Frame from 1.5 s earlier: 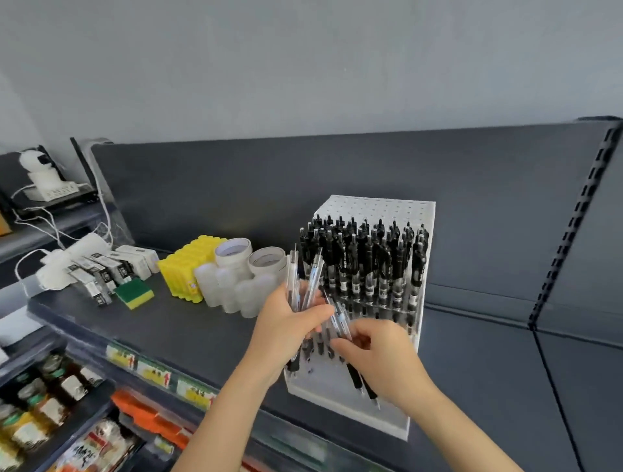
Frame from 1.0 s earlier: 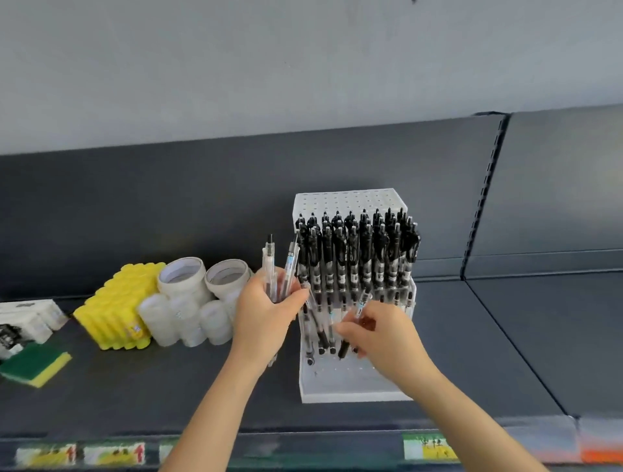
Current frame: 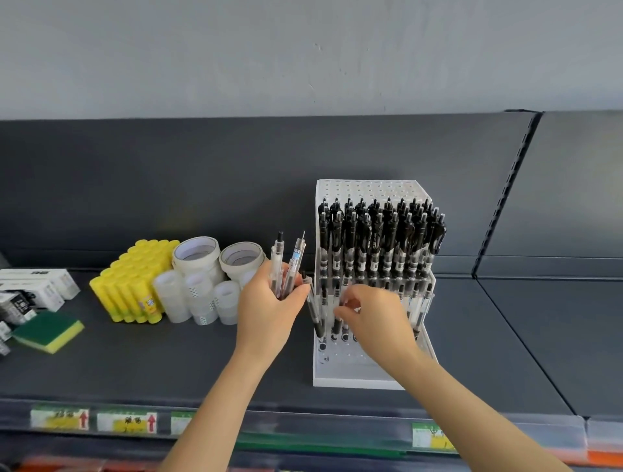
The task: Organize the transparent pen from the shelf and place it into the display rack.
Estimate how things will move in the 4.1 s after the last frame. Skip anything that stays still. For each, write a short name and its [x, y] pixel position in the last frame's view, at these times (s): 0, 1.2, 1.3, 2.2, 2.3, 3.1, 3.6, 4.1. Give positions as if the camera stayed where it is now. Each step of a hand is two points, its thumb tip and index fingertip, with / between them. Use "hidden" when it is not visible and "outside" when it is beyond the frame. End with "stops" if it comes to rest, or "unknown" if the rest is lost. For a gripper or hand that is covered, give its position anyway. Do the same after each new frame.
bunch of transparent pens: [284, 275] [313, 285] [312, 286] [348, 312] [342, 308] [338, 308] [342, 304] [336, 307]
transparent pen with black grip: hidden hidden hidden [371, 329] [390, 309] [368, 319] hidden hidden
transparent pen with black grip: hidden hidden hidden hidden hidden hidden [390, 308] [377, 321]
left hand: [306, 280]/[299, 280] [330, 286]/[330, 294] [329, 288]/[328, 296] [373, 317]/[369, 314] [361, 312]/[359, 311] [342, 312]/[344, 319] [353, 308]/[356, 318] [339, 310]/[351, 312]
right hand: [338, 303]/[339, 305] [354, 303]/[351, 303] [348, 309]/[347, 311] [389, 296]/[390, 311] [411, 278]/[407, 291] [368, 305]/[369, 300] [401, 286]/[406, 296] [377, 302]/[381, 310]

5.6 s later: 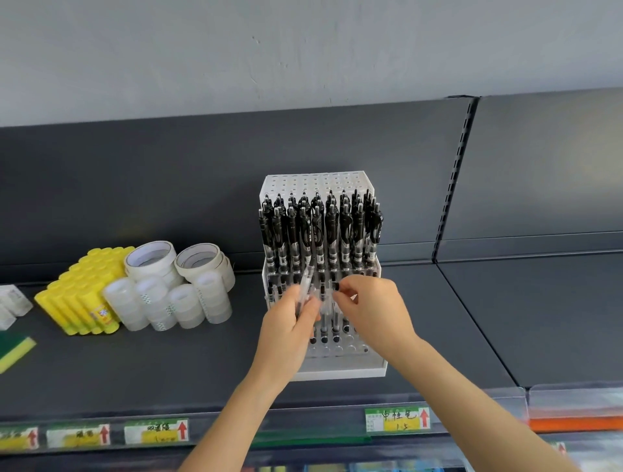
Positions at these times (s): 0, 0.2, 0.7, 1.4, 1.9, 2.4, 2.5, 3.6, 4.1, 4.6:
bunch of transparent pens: [305, 295] [306, 298] [327, 298] [309, 282] hidden hidden hidden hidden hidden hidden
transparent pen with black grip: hidden hidden [356, 297] [348, 311] hidden hidden hidden hidden hidden hidden
transparent pen with black grip: hidden hidden hidden hidden [352, 300] [368, 298] [368, 299] hidden hidden hidden
left hand: [316, 297]/[311, 314] [320, 299]/[319, 313] [344, 300]/[345, 313] [313, 285]/[318, 304] [351, 305]/[351, 305] [367, 311]/[357, 294] [362, 313]/[354, 295] [374, 345]/[372, 322] [605, 411]/[593, 374] outside
right hand: [337, 286]/[344, 299] [336, 287]/[343, 298] [365, 278]/[364, 291] [346, 287]/[354, 302] [363, 282]/[359, 279] [374, 276]/[371, 274] [375, 270]/[372, 266] [407, 313]/[409, 292] outside outside

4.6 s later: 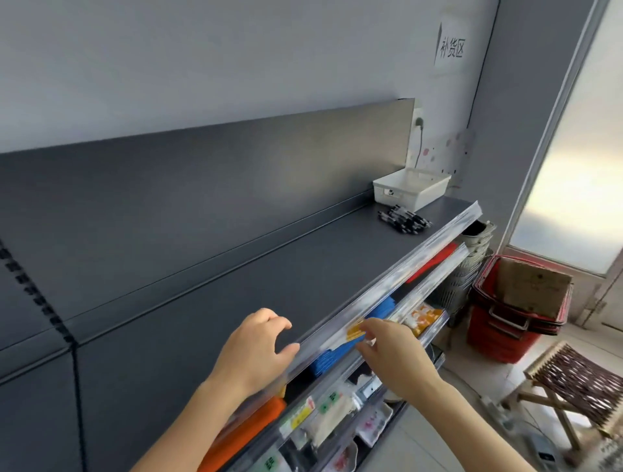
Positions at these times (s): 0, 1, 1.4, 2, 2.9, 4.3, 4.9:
bunch of transparent pens: hidden hidden [398, 219] [391, 226] [385, 216] outside outside
small bunch of transparent pens: hidden hidden [414, 214] [414, 214] [415, 199] [197, 360] outside
left hand: [299, 337]/[295, 316] [391, 215]/[385, 212] [401, 213]/[386, 212] [396, 223]/[379, 222] [385, 214]/[384, 214] [109, 470]/outside outside
right hand: [359, 336]/[358, 324] [426, 210]/[428, 214] [409, 210]/[422, 208] [411, 217]/[420, 207] [407, 201]/[415, 200] [175, 374]/[195, 372] outside

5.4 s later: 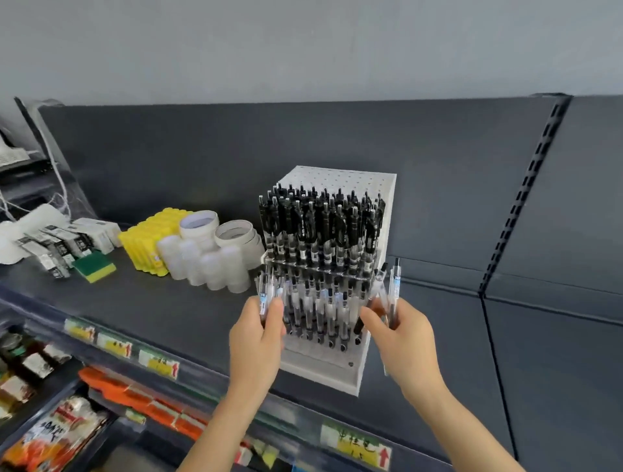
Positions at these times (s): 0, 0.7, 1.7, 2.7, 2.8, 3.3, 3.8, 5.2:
bunch of transparent pens: [269, 302] [258, 294] [244, 291] [213, 280] [214, 280] [220, 280] stops
small bunch of transparent pens: [384, 302] [377, 318] [367, 329] [266, 289] [264, 287] [256, 295] [256, 299] [272, 308]
left hand: [279, 297]/[278, 321] [266, 294]/[263, 313] [251, 288]/[253, 316] [218, 280]/[220, 297] [220, 279]/[221, 295] [227, 281]/[226, 295] [224, 283]/[226, 296] [226, 286]/[226, 300]
right hand: [365, 309]/[383, 330] [360, 318]/[365, 329] [345, 315]/[335, 333] [260, 295]/[267, 315] [257, 295]/[264, 314] [250, 301]/[256, 317] [245, 306]/[255, 320] [262, 309]/[277, 320]

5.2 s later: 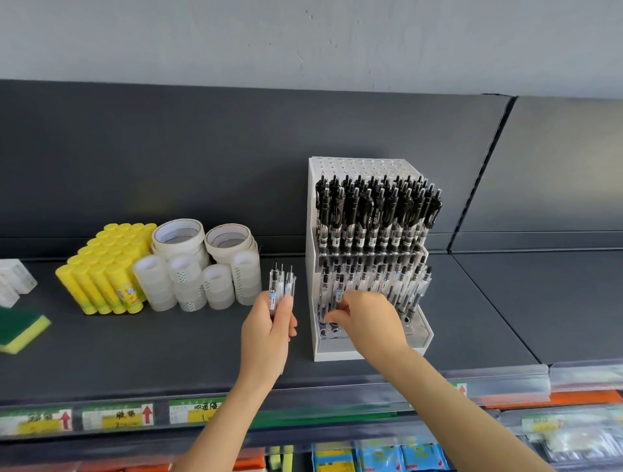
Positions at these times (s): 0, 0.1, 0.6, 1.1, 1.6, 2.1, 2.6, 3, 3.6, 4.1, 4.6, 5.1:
bunch of transparent pens: [280, 295] [281, 294] [283, 296] [312, 304] [302, 298] [312, 300] [349, 305] [332, 295] [327, 299] [365, 303] [339, 293] [356, 298]
transparent pen with black grip: hidden hidden hidden [327, 299] [368, 287] [352, 305] hidden hidden hidden hidden hidden hidden
transparent pen with black grip: hidden hidden hidden hidden hidden hidden [365, 302] [388, 285] [365, 305] hidden hidden hidden
left hand: [286, 296]/[290, 310] [286, 295]/[290, 311] [288, 297]/[292, 313] [322, 310]/[324, 319] [314, 298]/[309, 316] [321, 311]/[319, 318] [356, 312]/[364, 322] [339, 300]/[339, 323] [332, 302]/[334, 315] [378, 311]/[380, 320] [348, 295]/[347, 313] [356, 303]/[360, 293]
right hand: [326, 308]/[343, 314] [326, 309]/[342, 314] [328, 309]/[345, 316] [330, 299]/[330, 312] [376, 262]/[386, 285] [352, 287]/[361, 305] [368, 302]/[367, 307] [403, 255]/[402, 263] [367, 288]/[366, 290] [390, 296]/[388, 305] [393, 272]/[397, 285] [383, 289]/[384, 284]

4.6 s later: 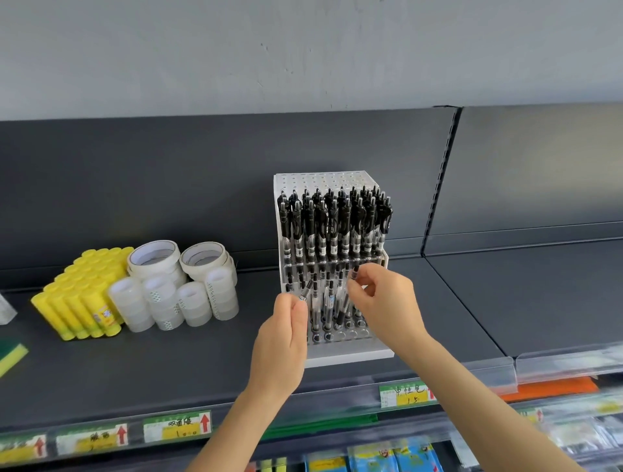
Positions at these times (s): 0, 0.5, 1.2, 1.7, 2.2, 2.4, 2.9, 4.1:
bunch of transparent pens: [297, 300] [317, 304] hidden hidden hidden hidden hidden hidden
transparent pen with black grip: hidden hidden [367, 290] [353, 306] [371, 302] hidden hidden hidden
left hand: [304, 301]/[306, 318] [317, 308]/[322, 299] [339, 323]/[338, 306] [332, 328]/[329, 313] [341, 331]/[339, 312] [372, 345]/[371, 327] [537, 370]/[528, 346] outside
right hand: [352, 277]/[355, 289] [345, 294]/[347, 289] [376, 268]/[372, 270] [356, 288]/[359, 298] [383, 314]/[384, 316] [415, 339]/[418, 344] [605, 389]/[598, 390] outside

